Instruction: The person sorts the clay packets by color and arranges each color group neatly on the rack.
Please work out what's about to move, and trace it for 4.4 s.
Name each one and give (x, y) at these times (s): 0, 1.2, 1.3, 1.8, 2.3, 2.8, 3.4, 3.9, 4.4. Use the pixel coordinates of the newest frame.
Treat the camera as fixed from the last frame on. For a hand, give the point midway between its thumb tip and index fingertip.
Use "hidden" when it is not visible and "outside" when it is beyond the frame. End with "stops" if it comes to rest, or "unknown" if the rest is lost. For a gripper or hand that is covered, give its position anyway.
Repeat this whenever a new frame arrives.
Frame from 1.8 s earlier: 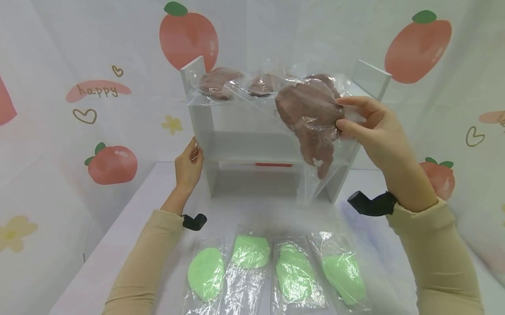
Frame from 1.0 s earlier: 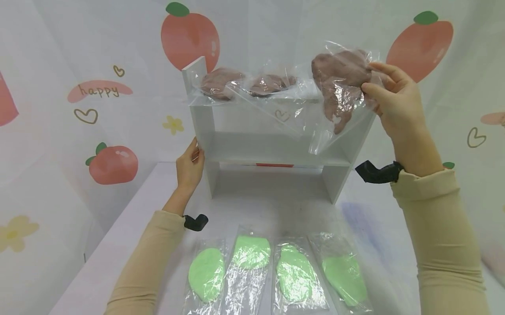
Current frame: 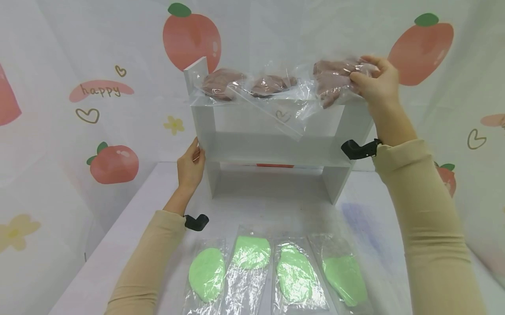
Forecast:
right hand: (353, 65) (356, 66) (357, 67) (363, 85) (344, 117) (324, 160) (323, 199) (335, 225) (341, 242)

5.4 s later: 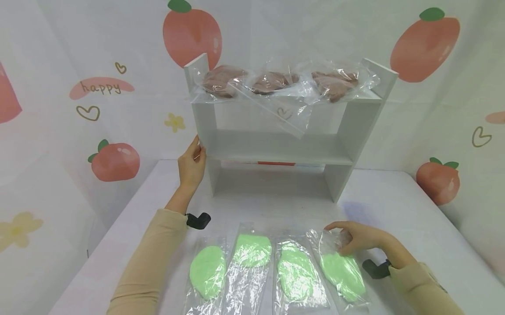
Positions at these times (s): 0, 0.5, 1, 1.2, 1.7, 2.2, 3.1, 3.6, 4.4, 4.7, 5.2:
tapered green clay packet: (342, 274) (332, 255) (327, 245) (326, 241) (317, 231) (307, 221) (286, 206) (282, 203) (267, 183) (258, 173) (246, 159)
right hand: (331, 244) (326, 225) (325, 214) (325, 210) (320, 197) (312, 198) (299, 185) (293, 181) (280, 162) (270, 151) (260, 138)

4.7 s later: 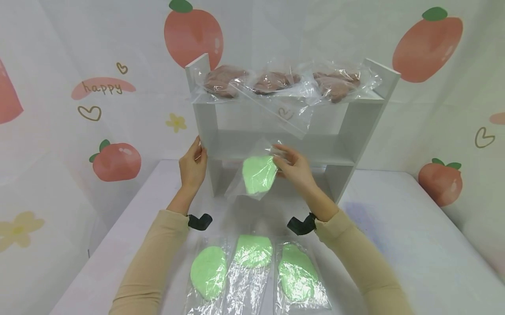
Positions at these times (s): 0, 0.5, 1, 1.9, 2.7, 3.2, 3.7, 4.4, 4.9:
tapered green clay packet: (259, 173) (247, 159) (236, 152) (225, 147) stops
right hand: (271, 152) (261, 139) (247, 138) (233, 145) (231, 144) (236, 148) (250, 159) (282, 193) (299, 218)

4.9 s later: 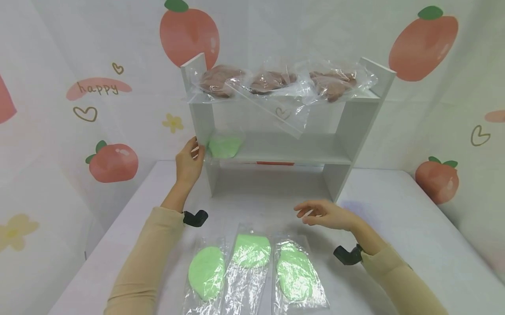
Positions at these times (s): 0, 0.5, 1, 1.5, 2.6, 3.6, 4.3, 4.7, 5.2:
pear-shaped green clay packet: (297, 272) (297, 272) (297, 272) (295, 271) (291, 257) (292, 236) (293, 213) (290, 200) (282, 184)
right hand: (297, 217) (304, 233) (300, 247) (294, 254) (289, 237) (295, 228) (299, 207) (296, 195) (290, 178)

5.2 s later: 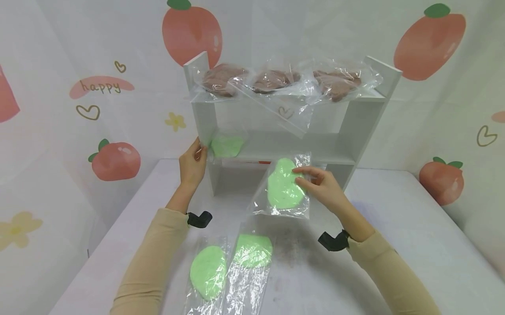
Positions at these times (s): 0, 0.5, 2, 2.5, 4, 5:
pear-shaped green clay packet: (285, 185) (277, 168) (263, 147) stops
right hand: (293, 178) (286, 160) (269, 148) (265, 146) (282, 179) (274, 231)

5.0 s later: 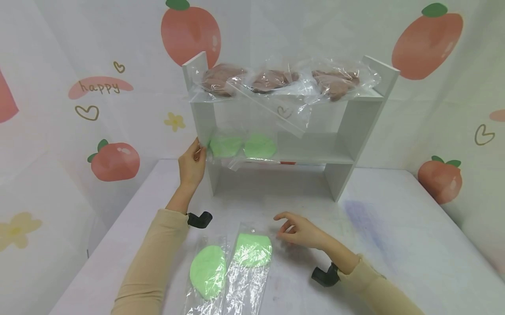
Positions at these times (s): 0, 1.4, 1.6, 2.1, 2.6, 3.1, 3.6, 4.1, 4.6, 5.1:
squarish green clay packet: (253, 251) (249, 250) (248, 250) (246, 250) (247, 243) (254, 227) (264, 215) (273, 208) (290, 194) (308, 183)
right hand: (273, 230) (252, 247) (252, 248) (252, 250) (253, 241) (261, 229) (270, 217) (281, 210) (297, 199) (317, 188)

